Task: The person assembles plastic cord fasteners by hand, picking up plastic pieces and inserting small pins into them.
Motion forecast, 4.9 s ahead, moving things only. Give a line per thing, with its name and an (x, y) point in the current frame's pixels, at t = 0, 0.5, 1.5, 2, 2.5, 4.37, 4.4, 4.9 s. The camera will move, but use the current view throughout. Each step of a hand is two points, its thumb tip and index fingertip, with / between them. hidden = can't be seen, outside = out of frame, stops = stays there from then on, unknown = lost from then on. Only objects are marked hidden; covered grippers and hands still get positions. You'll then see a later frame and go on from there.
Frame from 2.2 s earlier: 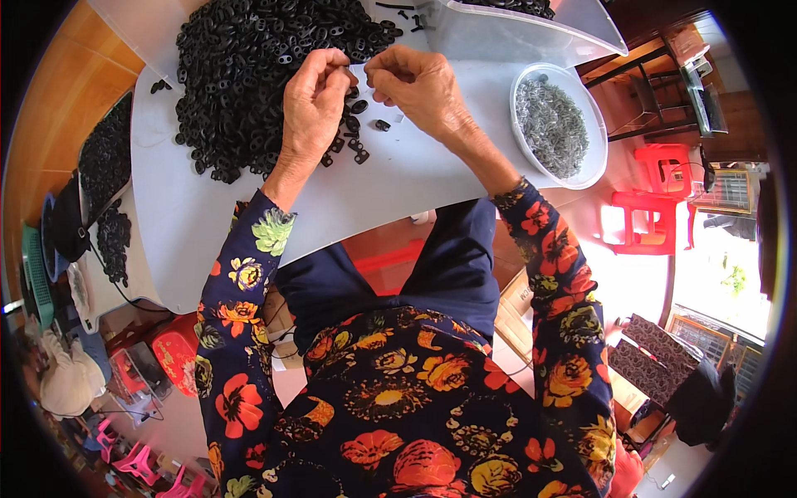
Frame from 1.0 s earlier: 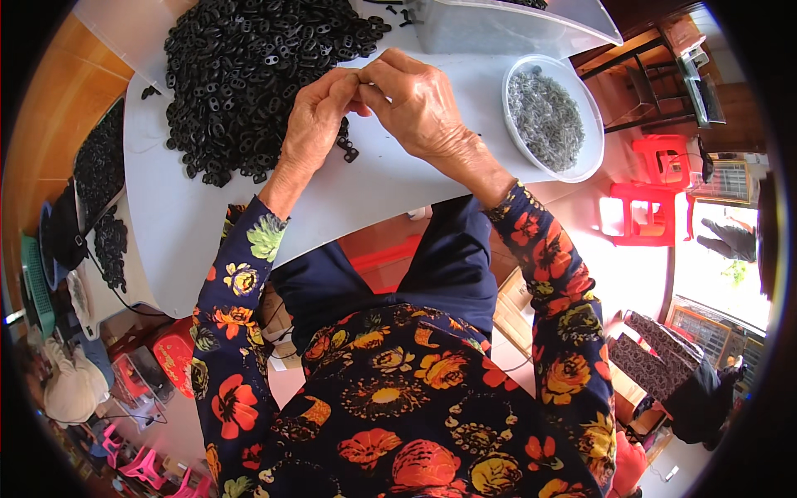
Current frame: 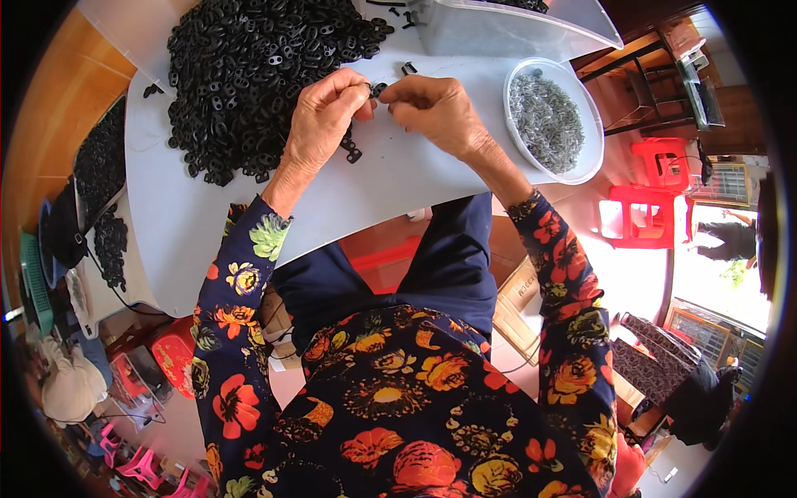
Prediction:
black plastic cord fastener: (377, 90) (384, 97) (389, 103) (387, 100) (387, 100) (401, 101) stops
left hand: (364, 88)/(373, 94) (375, 99)/(382, 107) (387, 110)/(384, 113) (379, 105)/(381, 108) (377, 106)/(383, 108) (397, 84)/(397, 77) (399, 82)/(400, 79) (387, 62)/(395, 63)
right hand: (398, 105)/(395, 104) (394, 86)/(392, 79) (393, 91)/(392, 99) (394, 87)/(391, 96) (394, 87)/(393, 98) (409, 104)/(403, 104) stops

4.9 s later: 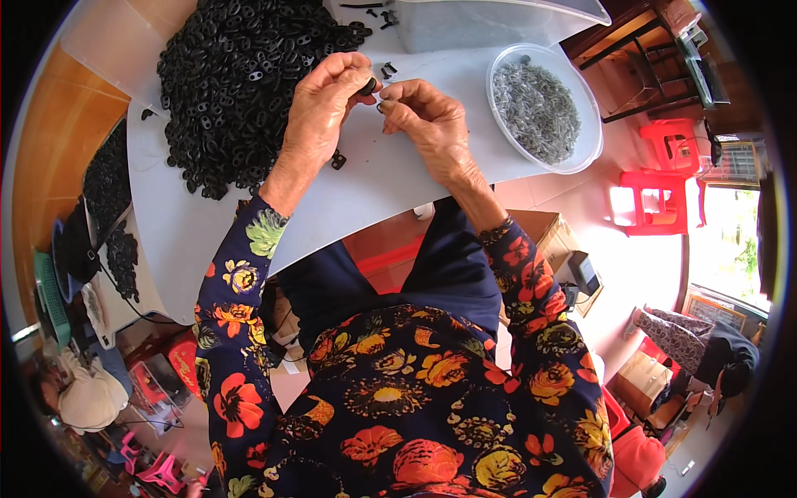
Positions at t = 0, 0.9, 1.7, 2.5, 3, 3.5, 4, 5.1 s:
black oval plastic fastener shell: (367, 86) (377, 85) (390, 87) (379, 90) (380, 93) (374, 95) (379, 103) (377, 105)
left hand: (362, 66)/(371, 66) (378, 69)/(377, 56) (385, 71)/(383, 64) (371, 88)/(372, 101) (371, 93)/(367, 107) (363, 91)/(358, 106) (369, 93)/(366, 108) (364, 95)/(365, 116)
right hand: (385, 105)/(384, 100) (388, 104)/(390, 96) (390, 101)/(396, 97) (387, 104)/(395, 99) (388, 105)/(392, 98) (373, 119)/(376, 86) (371, 121)/(377, 93) (371, 118)/(375, 101)

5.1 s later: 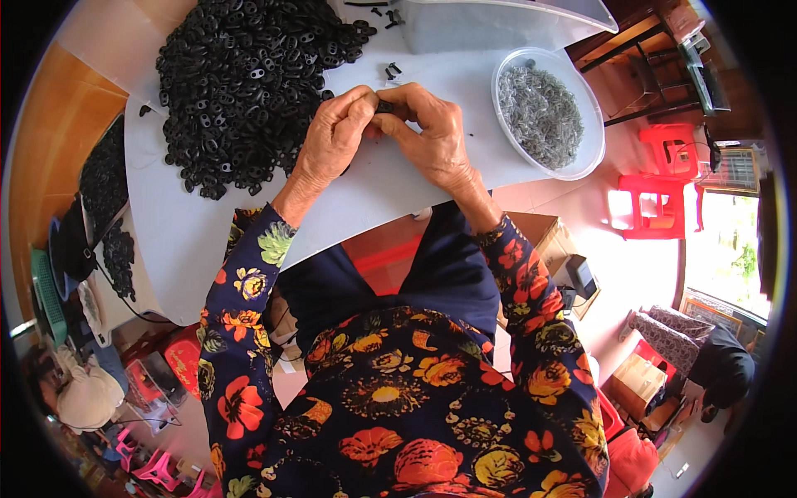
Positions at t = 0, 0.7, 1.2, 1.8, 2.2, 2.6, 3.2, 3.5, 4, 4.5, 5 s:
left hand: (372, 96)/(372, 117) (282, 61)/(310, 86) (314, 70)/(335, 97) (314, 73)/(331, 97) (291, 70)/(298, 70) (289, 87)/(297, 90) (303, 120)/(306, 111) (312, 132)/(319, 118) (322, 124)/(331, 107) (336, 123)/(333, 122) (328, 126)/(329, 122)
right hand: (378, 119)/(383, 102) (355, 62)/(359, 57) (388, 68)/(388, 67) (396, 79)/(393, 80) (396, 91)/(401, 88) (369, 65)/(364, 59) (379, 82)/(380, 80) (396, 117)/(397, 110) (400, 117)/(403, 108) stops

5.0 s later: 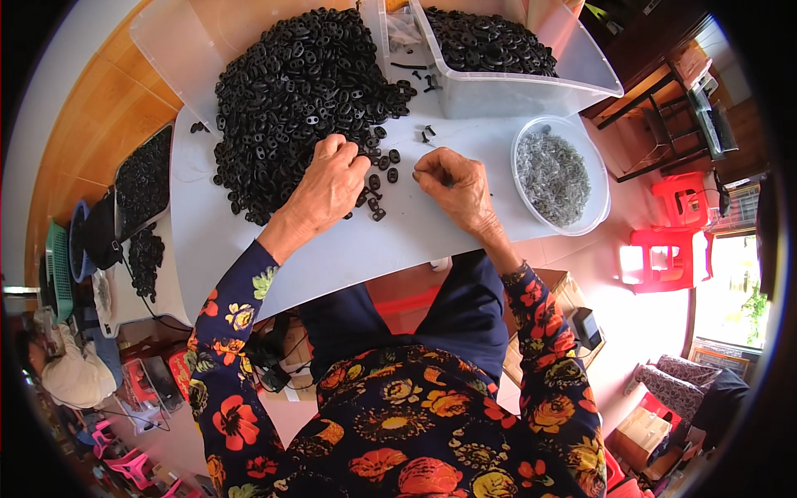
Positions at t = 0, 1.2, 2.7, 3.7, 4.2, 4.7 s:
left hand: (356, 178)/(357, 174) (349, 181)/(353, 167) (395, 167)/(400, 166) stops

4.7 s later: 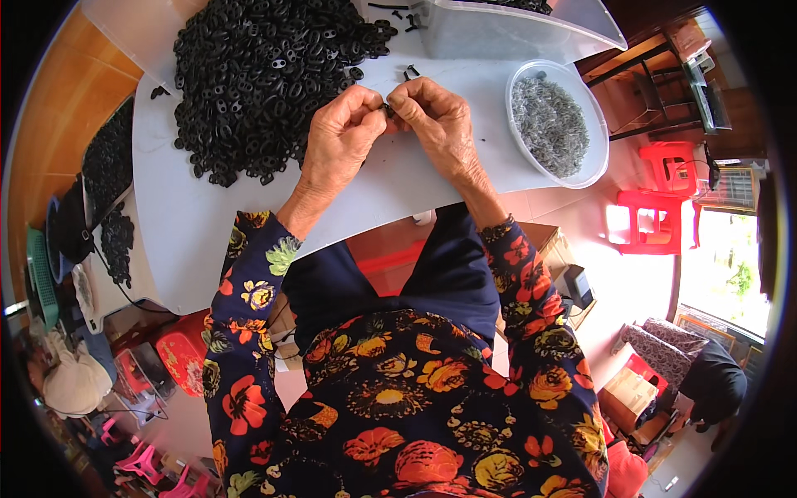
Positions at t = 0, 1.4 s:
left hand: (381, 112)/(381, 114) (378, 92)/(395, 108)

